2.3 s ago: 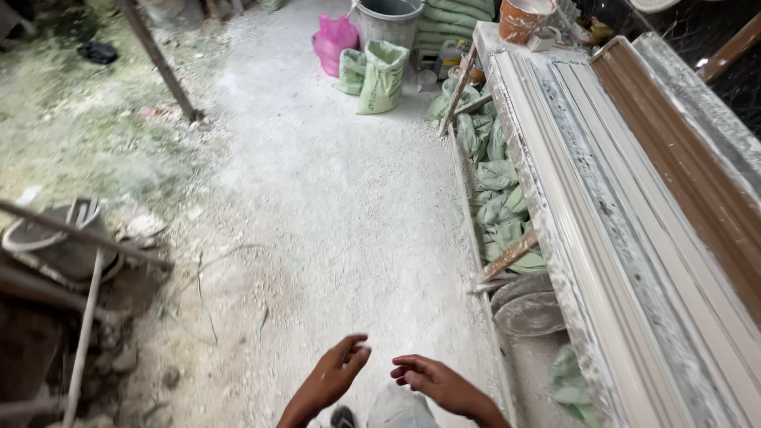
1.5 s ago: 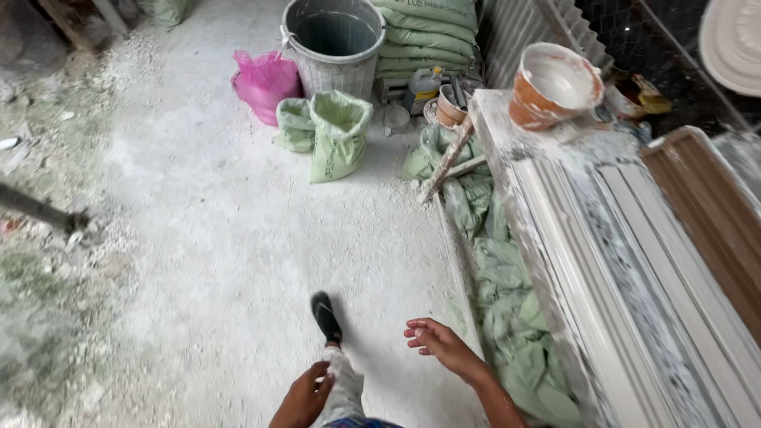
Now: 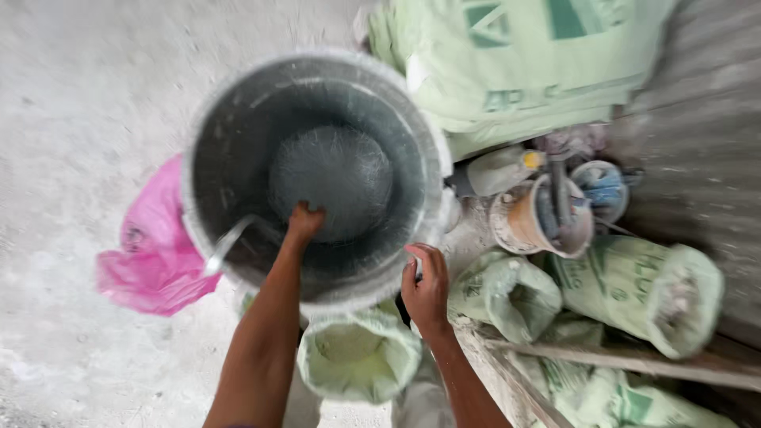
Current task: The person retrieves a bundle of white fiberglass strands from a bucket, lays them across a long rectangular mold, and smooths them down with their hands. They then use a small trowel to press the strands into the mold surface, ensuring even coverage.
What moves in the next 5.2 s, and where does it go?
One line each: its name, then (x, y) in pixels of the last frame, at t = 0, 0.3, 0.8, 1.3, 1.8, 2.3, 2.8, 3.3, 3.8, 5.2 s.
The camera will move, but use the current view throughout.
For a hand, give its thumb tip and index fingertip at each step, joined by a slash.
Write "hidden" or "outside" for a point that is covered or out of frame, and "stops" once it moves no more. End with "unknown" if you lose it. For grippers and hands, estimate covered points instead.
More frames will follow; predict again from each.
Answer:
bundle of white fiberglass strands: (333, 182) (333, 182) (352, 111) (349, 191) (338, 244) (381, 274) (423, 257) (611, 236) (419, 368) outside
left hand: (331, 200)/(313, 197) (344, 167)/(299, 139) (315, 113)/(319, 99) (345, 200)/(355, 189) (354, 236)/(365, 231) (403, 280)/(404, 240) (410, 291)/(423, 268) (336, 257)/(340, 252) (391, 392)/(427, 342) outside
right hand: (411, 261)/(409, 249) (420, 248)/(414, 236) (416, 254)/(408, 246) (340, 227)/(340, 201) (342, 271)/(349, 197) (388, 269)/(404, 237) (419, 240)/(437, 214) (626, 191)/(680, 163) (431, 352)/(445, 335) outside

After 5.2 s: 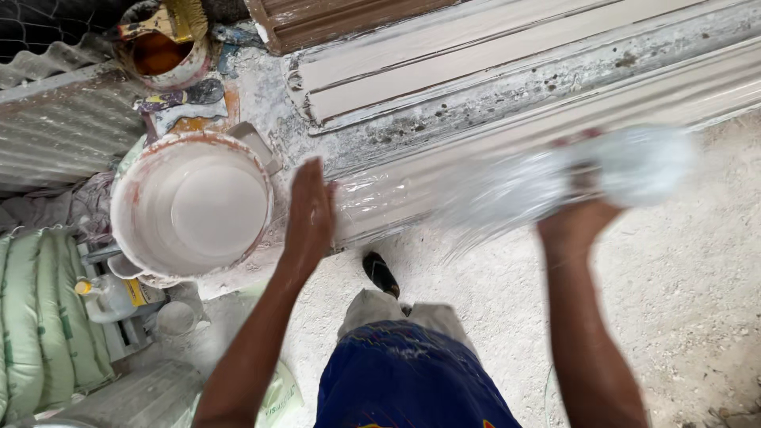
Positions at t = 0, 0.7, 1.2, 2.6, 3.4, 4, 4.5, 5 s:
bundle of white fiberglass strands: (571, 178) (531, 174) (628, 122) (592, 76) (632, 67) (682, 46) (740, 23) outside
left hand: (334, 181)/(317, 153) (374, 186)/(368, 167) (318, 220)/(298, 203) (386, 218)/(388, 216) (382, 211)/(361, 199) (420, 203)/(398, 198) (433, 200)/(416, 191) (478, 192)/(472, 190)
right hand: (649, 176)/(612, 130) (592, 146)/(573, 125) (655, 104)/(658, 81) (611, 60)/(600, 38) (665, 44)/(638, 18) (685, 37)/(680, 13) outside outside

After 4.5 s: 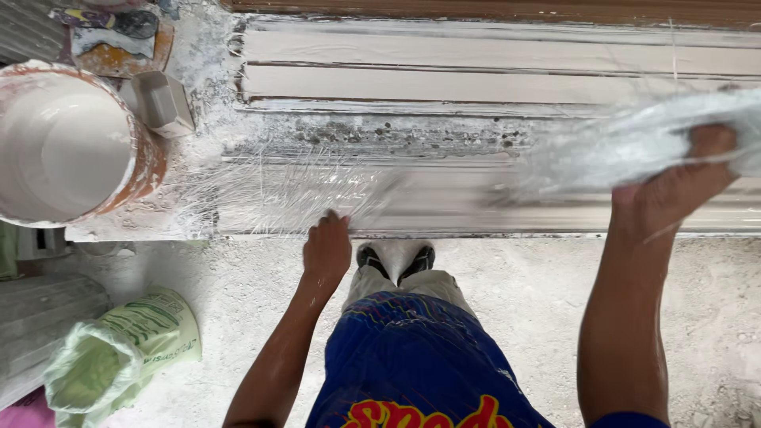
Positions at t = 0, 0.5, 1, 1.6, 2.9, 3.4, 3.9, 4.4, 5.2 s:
bundle of white fiberglass strands: (648, 140) (687, 148) (677, 149) (733, 135) outside outside outside outside outside
left hand: (344, 217)/(331, 202) (392, 222)/(389, 217) (427, 232)/(434, 223) (468, 233)/(469, 227) (494, 222)/(476, 205) (511, 235)/(500, 222) (562, 246)/(568, 237) (645, 256)/(645, 247) (620, 243)/(590, 222)
right hand: (690, 128)/(678, 104) (690, 149)/(720, 116) (677, 156)/(695, 119) (735, 145)/(742, 115) outside outside outside outside outside

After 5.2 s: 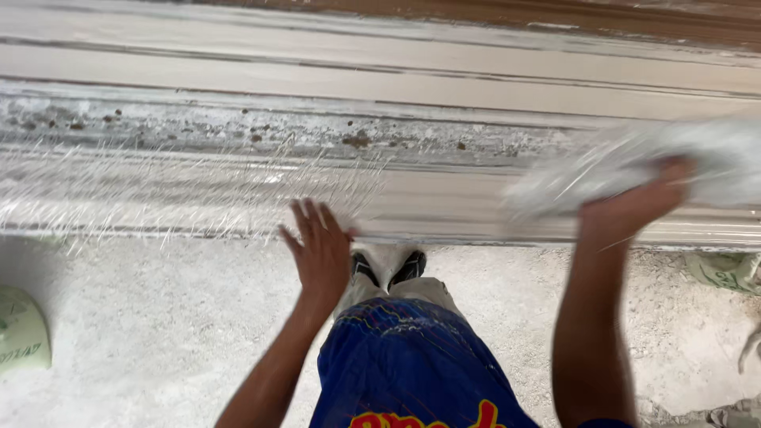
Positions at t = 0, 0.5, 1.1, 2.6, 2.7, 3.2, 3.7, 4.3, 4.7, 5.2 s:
bundle of white fiberglass strands: (636, 160) (621, 175) (695, 142) outside outside (731, 157) (611, 167) (662, 182) outside outside
left hand: (363, 229)/(338, 206) (426, 228)/(422, 227) (371, 222)/(369, 220) (452, 225)/(445, 226) (435, 224)/(428, 224) (384, 222)/(377, 224) (521, 238)/(524, 226) (527, 226)/(517, 200) (460, 216)/(445, 212) (531, 227)/(532, 225)
right hand: (686, 167)/(654, 150) (661, 191)/(674, 164) outside outside outside (709, 158)/outside (643, 173)/(633, 153) (738, 201)/(740, 156) outside outside

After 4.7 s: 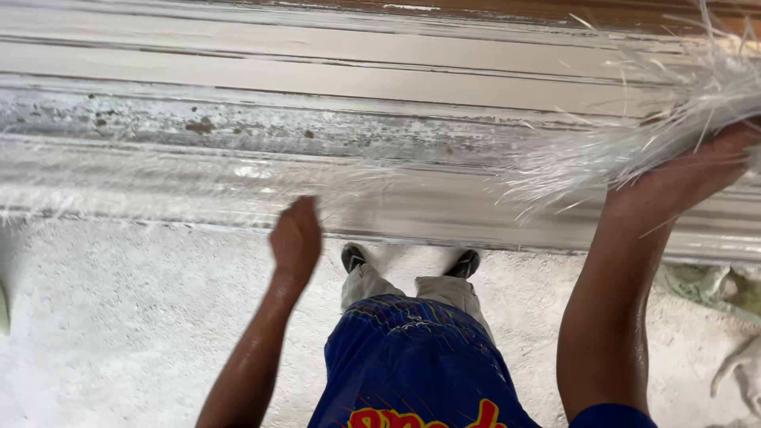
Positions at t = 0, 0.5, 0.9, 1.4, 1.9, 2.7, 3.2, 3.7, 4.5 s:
bundle of white fiberglass strands: (654, 143) (635, 146) (544, 190) (723, 164) outside (692, 235) outside outside outside
left hand: (311, 202)/(302, 197) (386, 223)/(392, 222) (439, 237)/(428, 219) (401, 220)/(380, 204) (456, 226)/(448, 216) (581, 273)/(566, 264) (540, 268)/(523, 253) (556, 261)/(529, 253) (681, 331)/(670, 307)
right hand: (750, 160)/(754, 91) (656, 188)/(666, 142) (615, 198)/(599, 159) (759, 189)/(741, 138) outside outside outside outside outside

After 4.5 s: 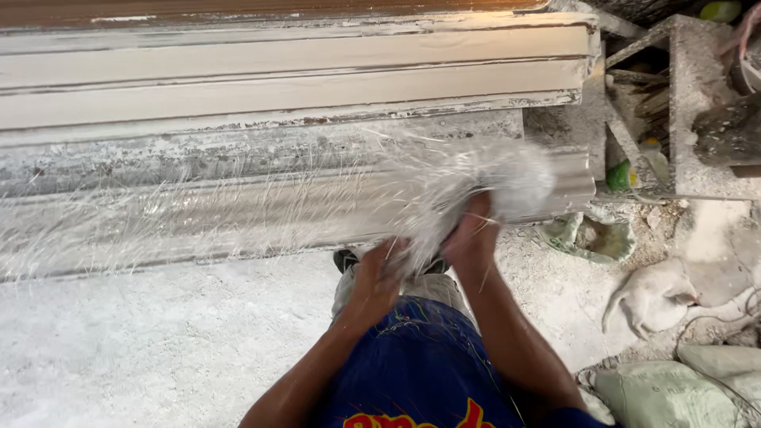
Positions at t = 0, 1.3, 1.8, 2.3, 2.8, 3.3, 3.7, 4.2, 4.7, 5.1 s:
bundle of white fiberglass strands: (470, 190) (623, 91) (597, 127) (582, 161) (669, 126) outside (744, 215) (741, 217) (663, 210) outside
left hand: (397, 257)/(393, 236) (407, 214)/(407, 214) (456, 222)/(455, 219) (511, 227)/(504, 219) (492, 223)/(469, 198) (480, 215)/(474, 220) (442, 197)/(431, 198) (409, 180)/(412, 170) (512, 226)/(511, 212) (455, 203)/(445, 203)
right hand: (529, 176)/(514, 164) (620, 93)/(582, 80) (604, 126)/(572, 112) (611, 158)/(585, 142) (672, 132)/(652, 112) outside outside (738, 202)/(723, 198) (648, 197)/(626, 191) outside

